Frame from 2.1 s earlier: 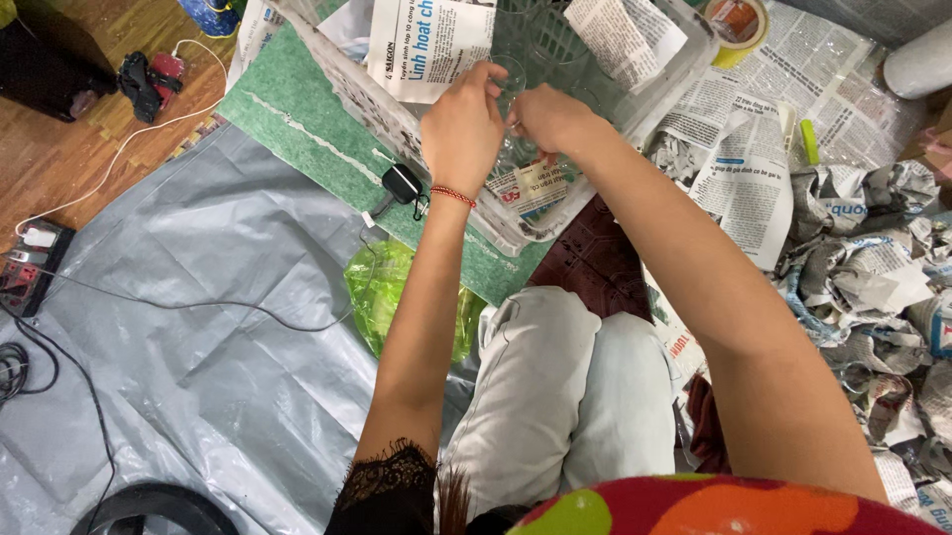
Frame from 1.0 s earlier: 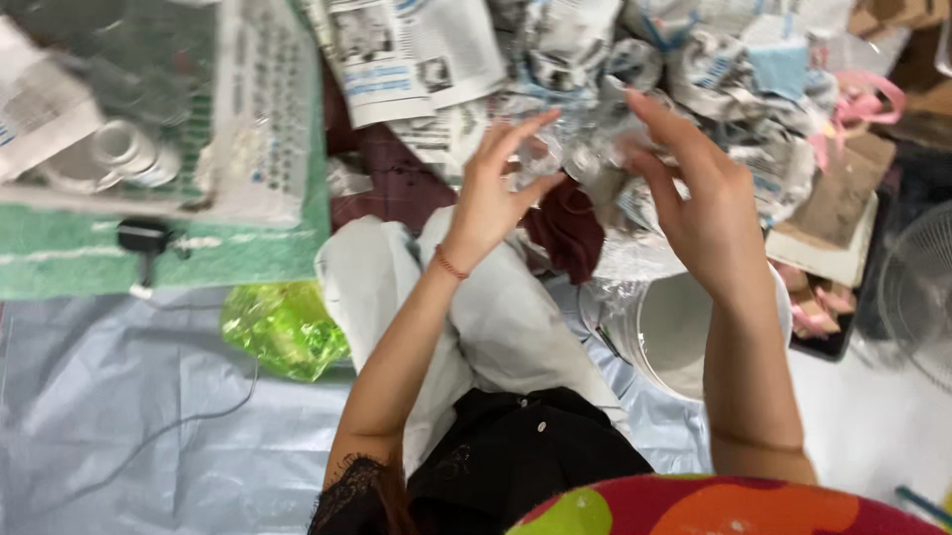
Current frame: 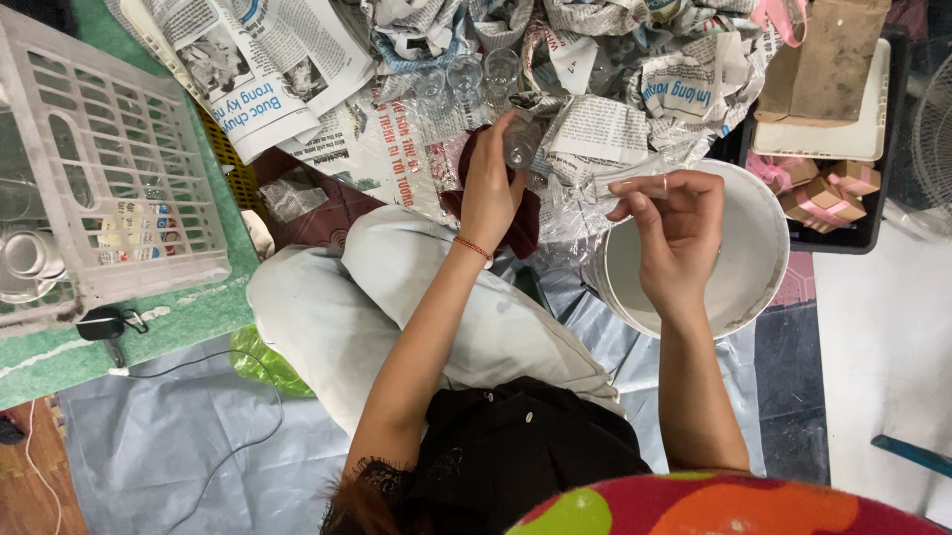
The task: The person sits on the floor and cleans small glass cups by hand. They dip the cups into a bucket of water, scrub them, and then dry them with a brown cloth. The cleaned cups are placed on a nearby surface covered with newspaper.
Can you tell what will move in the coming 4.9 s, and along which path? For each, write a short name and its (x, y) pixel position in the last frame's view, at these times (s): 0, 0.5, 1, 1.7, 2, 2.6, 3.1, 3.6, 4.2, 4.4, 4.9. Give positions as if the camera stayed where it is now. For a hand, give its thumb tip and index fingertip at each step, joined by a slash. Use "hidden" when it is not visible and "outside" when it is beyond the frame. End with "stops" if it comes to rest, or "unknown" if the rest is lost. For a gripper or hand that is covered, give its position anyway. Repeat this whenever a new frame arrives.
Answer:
small clear stemmed glass: (519, 144) (512, 80) stops
small clear stemmed glass: (628, 189) (707, 203) (626, 224) (635, 233) (628, 248) (637, 248) (635, 248) (631, 249) (631, 251) (628, 251) (627, 261)
left hand: (518, 170)/(508, 111) (610, 220)/(641, 196) (594, 246)/(593, 236) (622, 247)/(637, 225) (612, 261)/(623, 241) (619, 255)/(631, 234) (623, 263)/(632, 245) (618, 256)/(627, 243) (619, 262)/(628, 249) stops
right hand: (639, 193)/(663, 180) (734, 222)/(744, 215) (611, 233)/(612, 230) (635, 241)/(642, 235) (621, 256)/(632, 246) (625, 250)/(646, 249) (637, 249)/(650, 253) (638, 248)/(640, 249) (636, 255)/(642, 260) (632, 256)/(635, 254) (623, 254)/(622, 276)

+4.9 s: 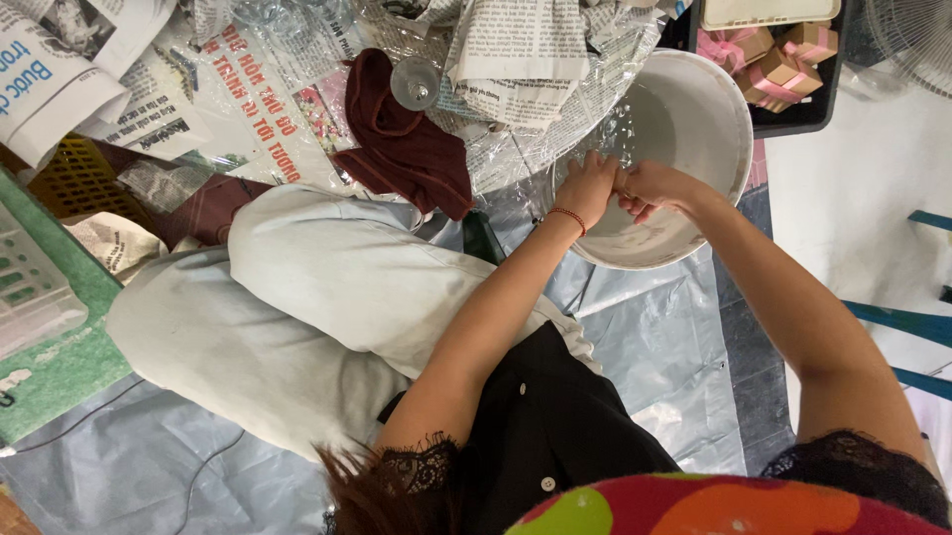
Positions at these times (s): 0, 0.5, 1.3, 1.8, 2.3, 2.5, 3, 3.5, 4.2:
small clear stemmed glass: (616, 180) (609, 172) (602, 180) (585, 185) (586, 169) (575, 177) (572, 157) (589, 142) (592, 151)
left hand: (606, 189)/(610, 169) (597, 181)/(603, 161) (580, 188)/(592, 165) (567, 198)/(573, 189) (572, 186)/(564, 171) (573, 192)/(557, 182) (579, 181)/(580, 192) (585, 123)/(590, 164) (593, 139)/(601, 170)
right hand: (609, 176)/(616, 199) (603, 173)/(618, 186) (608, 190)/(603, 204) (589, 191)/(599, 186) (612, 159)/(597, 186) (612, 149)/(594, 166) (623, 154)/(594, 160) (591, 173)/(598, 170) (630, 144)/(609, 138)

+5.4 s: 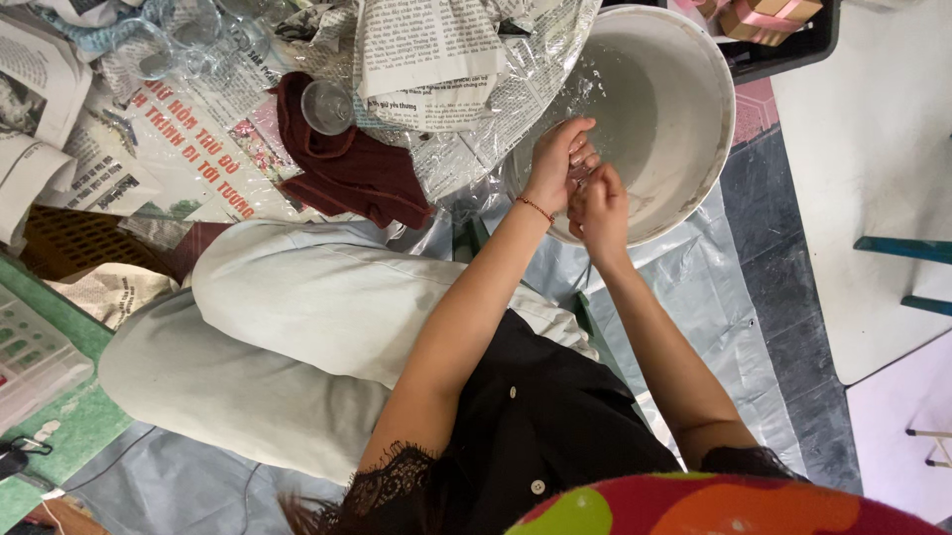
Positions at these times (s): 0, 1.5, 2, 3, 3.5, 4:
small clear stemmed glass: (580, 169) (590, 181) (581, 180) (590, 182) (600, 127) (599, 124)
left hand: (587, 119)/(568, 138) (597, 120)/(598, 130) (576, 121)/(563, 130) (592, 117)/(591, 133) (620, 127)/(602, 96) (608, 144)/(581, 144)
right hand: (594, 178)/(588, 190) (593, 177)/(595, 197) (610, 175)/(600, 183) (600, 169)/(593, 190) (639, 130)/(632, 135) (604, 116)/(601, 123)

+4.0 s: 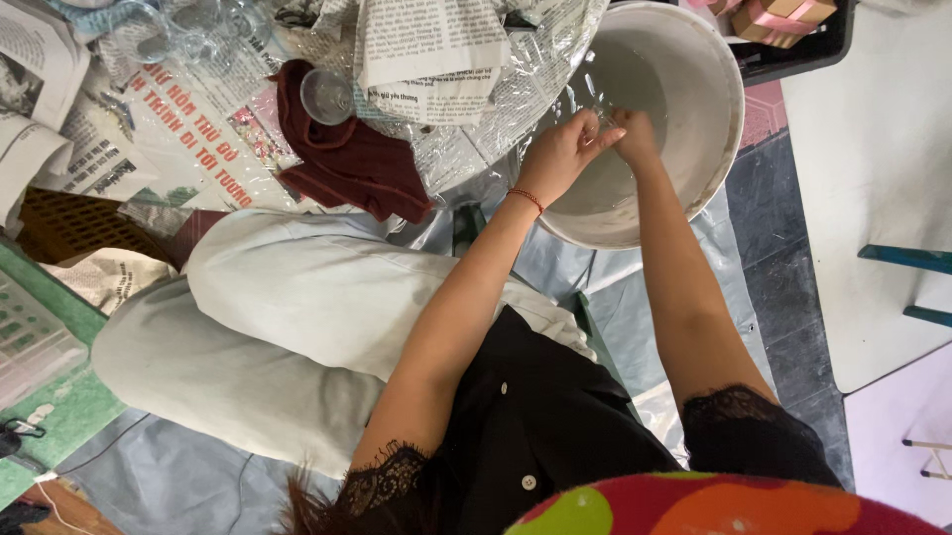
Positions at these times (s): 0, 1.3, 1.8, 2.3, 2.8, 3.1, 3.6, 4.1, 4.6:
small clear stemmed glass: (604, 120) (585, 137) (586, 144) (600, 161) (621, 121) (615, 141) (587, 118) (596, 130) (607, 117)
left hand: (613, 140)/(586, 141) (584, 92)/(591, 100) (600, 102)/(611, 121) (595, 114)/(607, 153) (615, 102)/(614, 122) (628, 121)/(645, 111) (568, 96)/(594, 87) (600, 108)/(617, 106) (600, 103)/(618, 99)
right hand: (611, 113)/(608, 119) (596, 118)/(584, 128) (626, 115)/(599, 114) (604, 130)/(609, 128) (641, 101)/(628, 124) (620, 107)/(611, 119) (611, 110)/(593, 119) (643, 102)/(611, 115) (599, 142)/(598, 144)

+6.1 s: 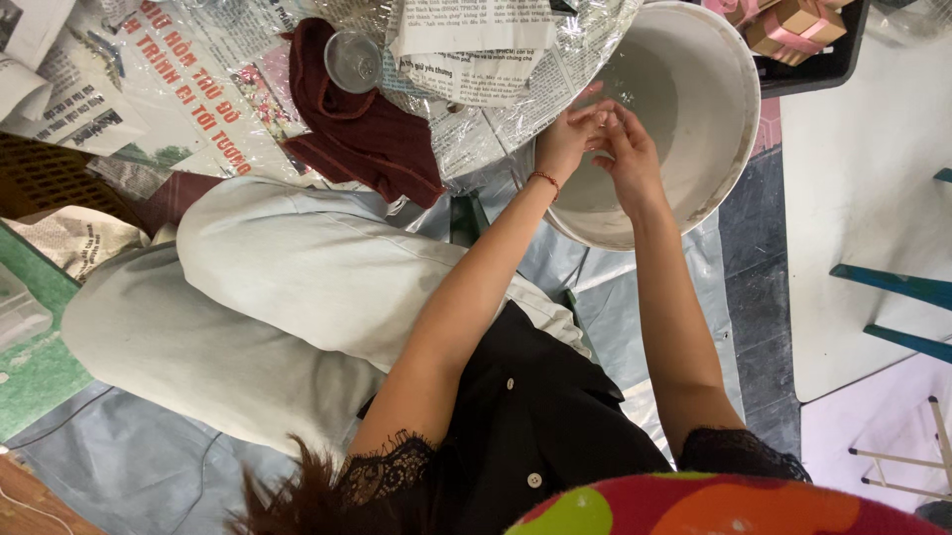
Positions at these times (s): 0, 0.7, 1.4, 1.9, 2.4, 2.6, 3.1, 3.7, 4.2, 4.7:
small clear stemmed glass: (602, 126) (624, 102) (577, 119) (616, 132) (609, 141) (614, 149) (621, 159) (624, 153) (624, 158) (613, 181)
left hand: (600, 116)/(600, 91) (626, 125)/(617, 130) (568, 132)/(584, 117) (594, 142)/(613, 121) (599, 158)/(611, 127) (606, 157)/(621, 135) (610, 165)/(624, 160) (627, 156)/(620, 136) (630, 167)/(620, 164) (613, 173)/(629, 141)
right hand: (613, 120)/(606, 105) (595, 152)/(602, 143) (618, 100)/(597, 101) (628, 137)/(627, 126) (610, 164)/(626, 138) (630, 148)/(636, 139) (637, 184)/(627, 159) (640, 136)/(652, 129) (693, 180)/(687, 172) (618, 173)/(635, 189)

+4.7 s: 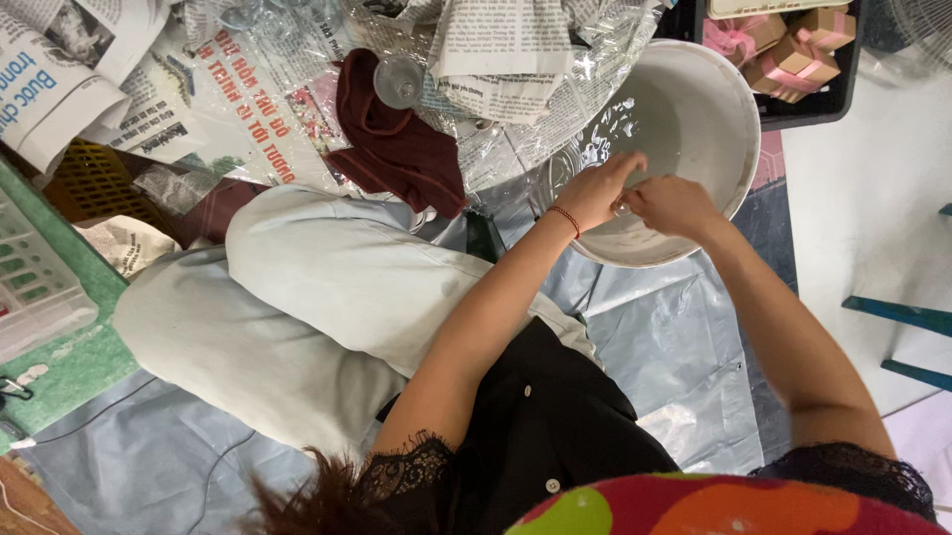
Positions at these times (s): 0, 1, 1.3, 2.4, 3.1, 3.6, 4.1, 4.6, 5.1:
small clear stemmed glass: (620, 204) (632, 202) (639, 199) (638, 190) (638, 192) (625, 185) (609, 174) (618, 176) (610, 165)
left hand: (621, 197)/(636, 167) (620, 207)/(622, 203) (626, 190)/(634, 177) (625, 195)/(625, 184) (621, 200)/(619, 190) (618, 189)/(610, 176) (616, 184)/(598, 175) (628, 151)/(630, 164) (616, 117)/(618, 164)
right hand: (625, 196)/(641, 212) (628, 199)/(644, 203) (637, 193)/(643, 220) (631, 192)/(628, 213) (630, 192)/(637, 216) (630, 179)/(648, 175) (636, 170)/(634, 182) (667, 155)/(634, 166) (620, 145)/(609, 158)

